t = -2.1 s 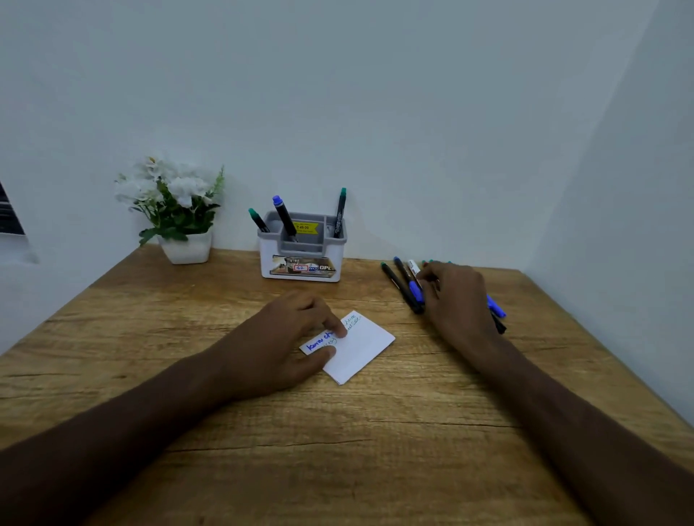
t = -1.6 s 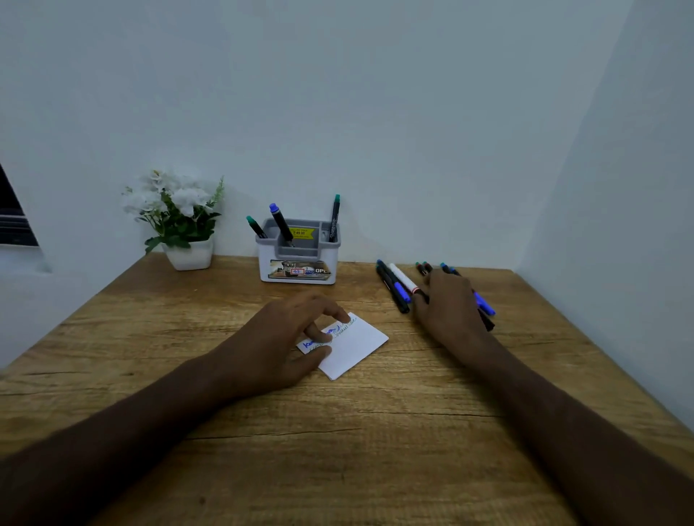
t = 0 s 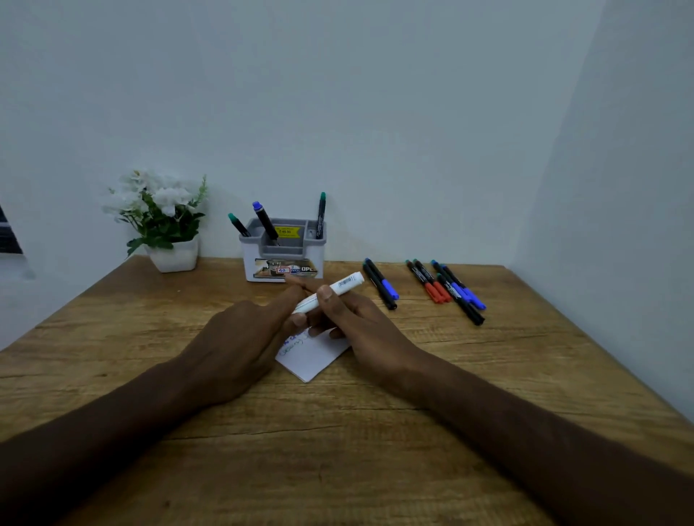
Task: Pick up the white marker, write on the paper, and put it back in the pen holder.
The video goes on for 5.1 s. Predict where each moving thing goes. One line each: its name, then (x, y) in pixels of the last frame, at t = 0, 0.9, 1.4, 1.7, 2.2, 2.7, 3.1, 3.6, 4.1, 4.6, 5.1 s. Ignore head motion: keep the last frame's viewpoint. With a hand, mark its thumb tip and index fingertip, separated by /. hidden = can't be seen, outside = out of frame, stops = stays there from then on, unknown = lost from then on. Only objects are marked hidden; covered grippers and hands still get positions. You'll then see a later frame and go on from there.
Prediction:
white marker: (325, 294) (351, 293) (346, 321) (346, 323) (352, 321) (352, 320) (350, 318) (357, 301) (356, 307) stops
left hand: (301, 313)/(310, 302) (286, 351)/(306, 330) stops
right hand: (325, 287)/(303, 309) (327, 310)/(318, 311) (316, 342)/(316, 341) (316, 344)/(313, 342) (319, 341)/(319, 337) (318, 341)/(322, 340) (320, 337)/(319, 335) (328, 317)/(326, 315) (335, 332)/(327, 328) (328, 329)/(324, 328) (329, 326)/(326, 327)

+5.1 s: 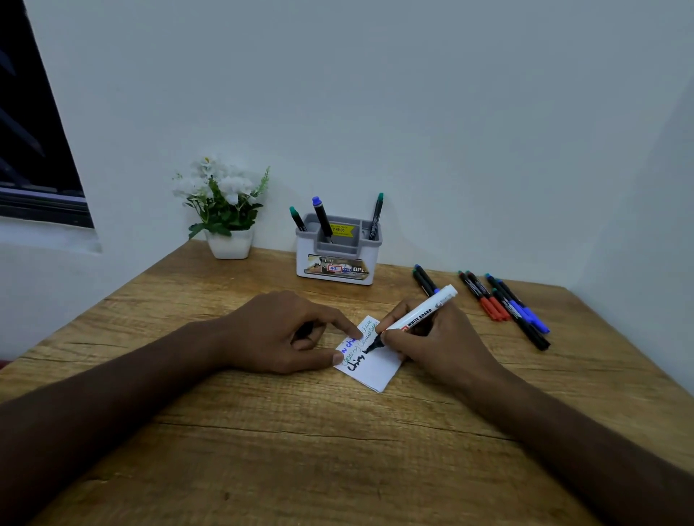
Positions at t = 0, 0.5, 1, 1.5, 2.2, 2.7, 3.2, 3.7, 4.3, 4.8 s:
white marker: (413, 318) (417, 314) (418, 314) (420, 309) (424, 308) (425, 307) (427, 305) (447, 291) (402, 315) (401, 305)
thick black marker cap: (304, 331) (303, 331) (304, 330) (304, 331) (303, 331) (303, 332) (303, 331) (303, 332) (317, 315) (327, 302)
left hand: (342, 352)/(361, 330) (342, 352)/(362, 332) (344, 353)/(364, 332) (344, 354)/(364, 333) (343, 354)/(363, 333) (343, 353)/(363, 332) (343, 354)/(364, 332) (343, 353)/(363, 333) (321, 308)/(342, 302) (332, 316)/(339, 295)
right hand: (385, 332)/(382, 332) (386, 328)/(384, 329) (386, 328)/(387, 327) (390, 321)/(390, 320) (394, 318)/(394, 317) (393, 316)/(396, 313) (395, 316)/(398, 315) (409, 299)/(414, 293) (386, 319)/(383, 314) (394, 301)/(386, 298)

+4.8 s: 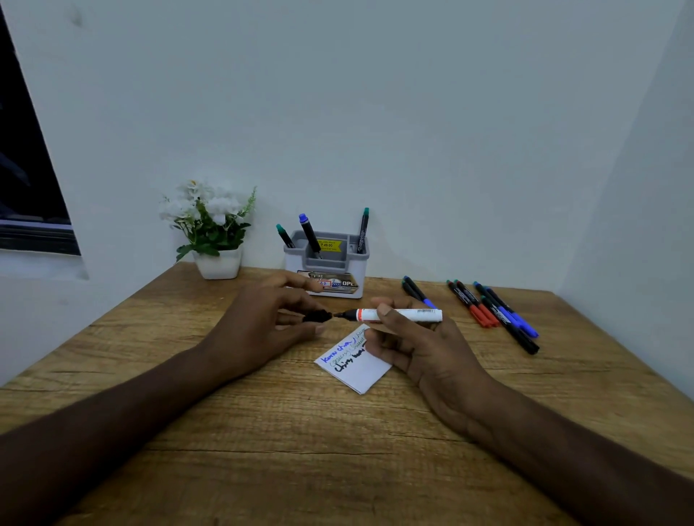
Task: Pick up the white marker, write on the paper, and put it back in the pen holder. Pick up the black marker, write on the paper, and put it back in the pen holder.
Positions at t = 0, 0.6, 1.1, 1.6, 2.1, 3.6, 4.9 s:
white marker: (389, 316) (377, 329) (383, 326) (323, 250) (328, 220) (323, 251) (323, 251)
black marker with green end: (413, 294) (413, 294) (413, 294) (413, 294) (413, 294) (431, 316) (444, 284)
thick black marker cap: (317, 317) (324, 325) (333, 328) (334, 286) (331, 249) hidden hidden
slim black marker cap: hidden hidden hidden (438, 319) (438, 319) hidden (334, 334)
left hand: (321, 330)/(327, 309) (329, 340)/(342, 321) (340, 334)/(346, 322) (337, 266)/(322, 238) (337, 226)/(319, 210) (360, 367)/(376, 327) (361, 333)/(358, 348)
right hand: (382, 311)/(375, 309) (367, 332)/(365, 324) (370, 321)/(370, 328) (348, 341)/(365, 322) (352, 338)/(363, 329) (436, 324)/(435, 320) (433, 276)/(405, 287)

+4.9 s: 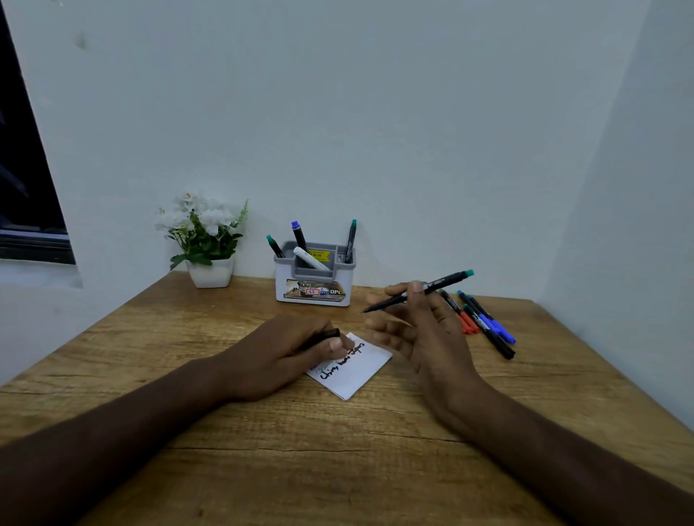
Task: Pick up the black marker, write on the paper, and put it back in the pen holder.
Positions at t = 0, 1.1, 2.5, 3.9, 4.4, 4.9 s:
black marker with green end: (421, 291) (387, 340) (389, 336) (409, 320) (387, 329) (379, 335)
slim black marker cap: (320, 339) (321, 336) (321, 335) (330, 341) (330, 340) (339, 342)
left hand: (343, 337)/(342, 352) (335, 366)/(322, 355) (338, 365)/(334, 358) (335, 346)/(342, 347) (334, 345)/(335, 353) (341, 349)/(342, 344)
right hand: (411, 284)/(385, 294) (353, 363)/(350, 372) (356, 353)/(356, 362) (384, 325)/(381, 325) (363, 339)/(364, 331) (362, 329)/(360, 347)

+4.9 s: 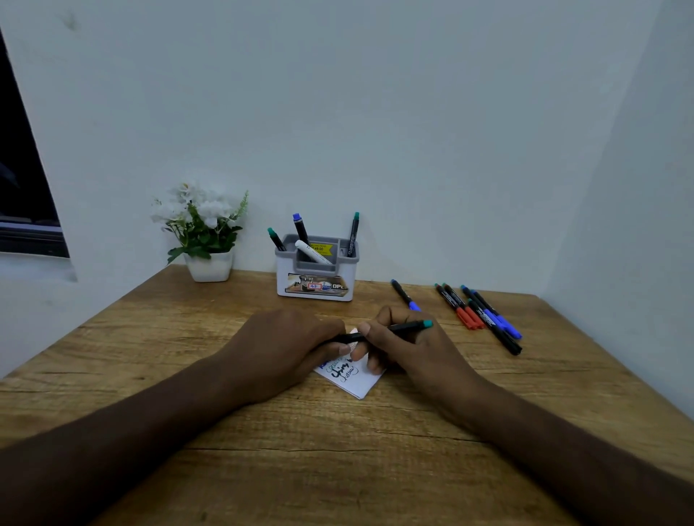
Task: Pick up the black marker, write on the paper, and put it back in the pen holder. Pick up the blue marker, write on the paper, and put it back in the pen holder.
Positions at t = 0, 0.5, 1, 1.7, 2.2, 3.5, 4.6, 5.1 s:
black marker with green end: (385, 331) (349, 280) (343, 203) (358, 237) stops
blue marker: (407, 298) (407, 298) (407, 298) (407, 298) (406, 313) (384, 314) (426, 304) (389, 331)
small white paper: (352, 369) (352, 369) (352, 369) (352, 369) (352, 369) (345, 387) (341, 386) (336, 381)
slim black marker cap: (343, 338) (333, 302) (352, 242) hidden hidden hidden hidden hidden
blue marker cap: (414, 307) (414, 307) (414, 307) (414, 307) hidden hidden (337, 343) (325, 347)
left hand: (346, 345)/(346, 340) (340, 314)/(342, 309) (350, 218)/(343, 218) (356, 356)/(371, 334) (356, 360)/(369, 308) (363, 332)/(371, 330) (361, 368)/(360, 360) (338, 357)/(359, 343)
right hand: (368, 325)/(365, 343) (346, 345)/(359, 319) (347, 348)/(351, 338) (363, 336)/(364, 331) (418, 316)/(422, 317) (380, 300)/(351, 297) (413, 288)/(403, 308) (382, 307)/(363, 340)

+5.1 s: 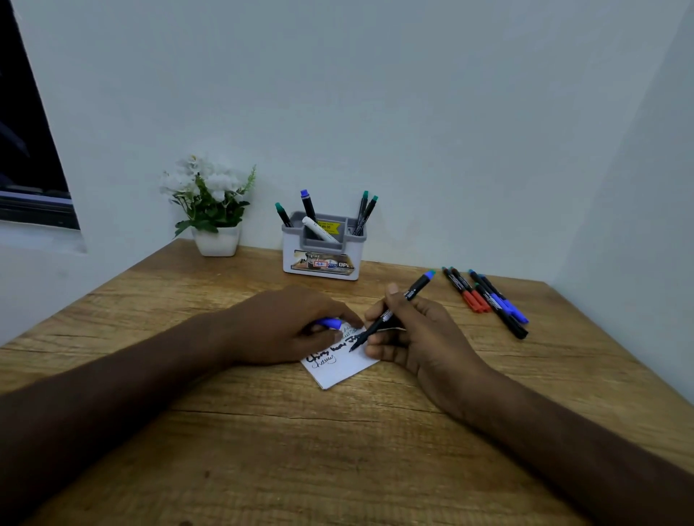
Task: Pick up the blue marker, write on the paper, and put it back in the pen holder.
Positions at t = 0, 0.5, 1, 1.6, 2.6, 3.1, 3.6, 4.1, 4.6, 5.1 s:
blue marker: (395, 308) (416, 299) (405, 310) (398, 309) (410, 293) (399, 302) (405, 298) (406, 294) (413, 292) (425, 285)
left hand: (342, 332)/(364, 320) (350, 326)/(361, 314) (349, 326)/(362, 314) (351, 330)/(364, 313) (352, 331)/(368, 314) (351, 329)/(365, 314) (350, 331)/(367, 315) (351, 332)/(368, 314) (352, 331)/(367, 314) (354, 331)/(367, 304)
right hand: (388, 283)/(367, 316) (368, 312)/(375, 310) (373, 331)/(372, 335) (367, 330)/(367, 333) (378, 306)/(378, 312) (368, 317)/(368, 332) (374, 313)/(373, 325) (378, 309)/(378, 320) (385, 305)/(384, 316) (392, 293)/(391, 299)

